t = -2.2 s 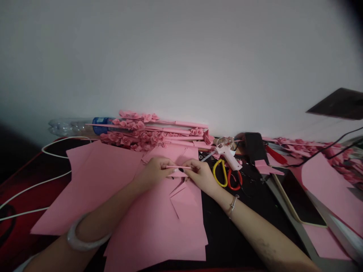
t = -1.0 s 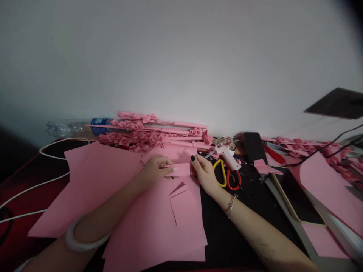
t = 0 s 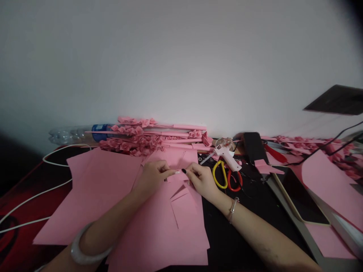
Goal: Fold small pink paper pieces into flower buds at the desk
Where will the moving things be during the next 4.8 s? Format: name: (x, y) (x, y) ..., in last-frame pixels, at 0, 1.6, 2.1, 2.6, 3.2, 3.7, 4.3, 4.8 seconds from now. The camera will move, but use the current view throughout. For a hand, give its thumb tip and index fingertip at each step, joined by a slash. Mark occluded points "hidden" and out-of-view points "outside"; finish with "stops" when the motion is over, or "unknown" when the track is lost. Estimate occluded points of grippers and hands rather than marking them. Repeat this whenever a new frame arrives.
small pink paper square: (178, 176) (177, 166) (183, 168) (181, 167) (185, 176) (183, 177) (186, 173) (180, 165)
right hand: (186, 170)/(187, 177) (187, 165)/(184, 167) (187, 169)/(181, 163) (190, 167)/(185, 161) (195, 161)/(191, 173) (196, 158)/(196, 171) (198, 156)/(198, 168) (185, 167)/(182, 158)

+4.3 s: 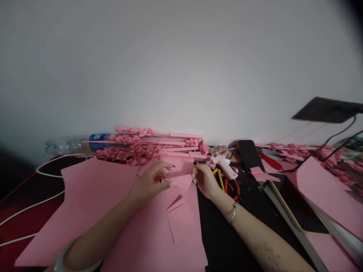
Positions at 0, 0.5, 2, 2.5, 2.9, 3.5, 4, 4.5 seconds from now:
small pink paper square: (182, 182) (176, 174) (177, 183) (178, 184) (183, 178) (178, 178) (177, 173) (177, 166)
left hand: (173, 181)/(174, 170) (169, 177)/(161, 187) (167, 181)/(171, 181) (167, 181)/(171, 180) (160, 171)/(160, 173) (167, 170)/(167, 174) (164, 166)/(165, 168) (169, 170)/(170, 172)
right hand: (194, 165)/(194, 176) (181, 176)/(178, 167) (195, 170)/(185, 179) (196, 166)/(189, 179) (198, 161)/(194, 174) (197, 162)/(193, 175) (183, 175)/(179, 171) (185, 170)/(186, 179)

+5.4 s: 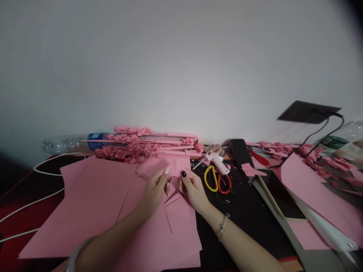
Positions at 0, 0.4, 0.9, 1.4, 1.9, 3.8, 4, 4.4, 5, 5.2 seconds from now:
small pink paper square: (176, 169) (177, 176) (178, 181) (177, 181) (180, 182) (178, 180) (178, 180) (177, 177) stops
left hand: (169, 170)/(169, 182) (170, 173)/(171, 185) (174, 182)/(171, 195) (177, 184)/(173, 197) (176, 184)/(174, 199) (177, 184)/(181, 194) (177, 184)/(181, 190) (175, 179)/(181, 173) (178, 181)/(182, 175) (176, 177)/(180, 176)
right hand: (183, 173)/(182, 185) (185, 177)/(186, 190) (183, 179)/(191, 194) (184, 178)/(184, 190) (185, 183)/(185, 196) (181, 184)/(178, 191) (181, 184)/(179, 192) (181, 182)/(179, 190) (181, 181)/(183, 191) (183, 177)/(186, 181)

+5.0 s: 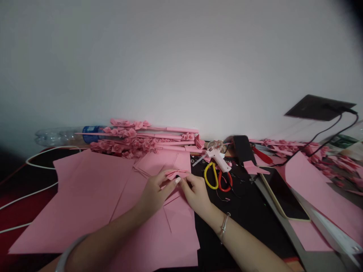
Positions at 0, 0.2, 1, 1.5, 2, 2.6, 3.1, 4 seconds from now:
left hand: (176, 179)/(181, 172) (174, 174)/(179, 172) (173, 173)/(175, 167) (172, 174)/(172, 170) (172, 175)/(175, 178) (172, 175)/(175, 176) (172, 176)/(175, 179) (171, 174)/(176, 174)
right hand: (180, 178)/(182, 188) (182, 174)/(185, 179) (178, 179)/(178, 183) (184, 173)/(179, 171) (184, 175)/(175, 175) (183, 176)/(175, 176) (184, 176)/(177, 176) (184, 177)/(178, 176)

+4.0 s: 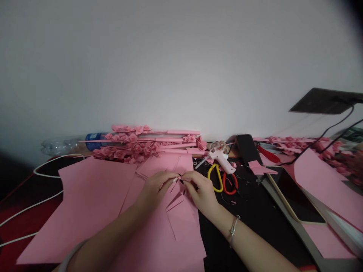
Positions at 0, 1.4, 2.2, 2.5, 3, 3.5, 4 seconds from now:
left hand: (173, 178)/(179, 178) (175, 180)/(180, 177) (174, 178)/(178, 177) (175, 179)/(179, 178) (180, 187)/(178, 182) stops
right hand: (187, 180)/(181, 180) (185, 181)/(182, 181) (184, 180)/(183, 184) (184, 180)/(184, 187) (182, 183)/(186, 190) (181, 187)/(183, 192) (179, 186)/(183, 191)

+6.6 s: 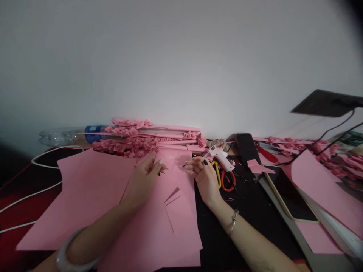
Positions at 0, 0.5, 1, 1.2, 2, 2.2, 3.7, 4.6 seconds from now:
left hand: (162, 162)/(163, 164) (174, 170)/(175, 164) (168, 166)/(165, 157) (165, 163)/(162, 153) (179, 180)/(179, 165) (168, 166)/(163, 152) (166, 163)/(172, 160) (170, 168)/(173, 162)
right hand: (204, 161)/(196, 160) (206, 160)/(193, 158) (204, 161)/(191, 160) (206, 160)/(196, 157) (205, 158)/(191, 154) (201, 163)/(191, 157) (200, 161)/(201, 171) (199, 163)/(199, 167)

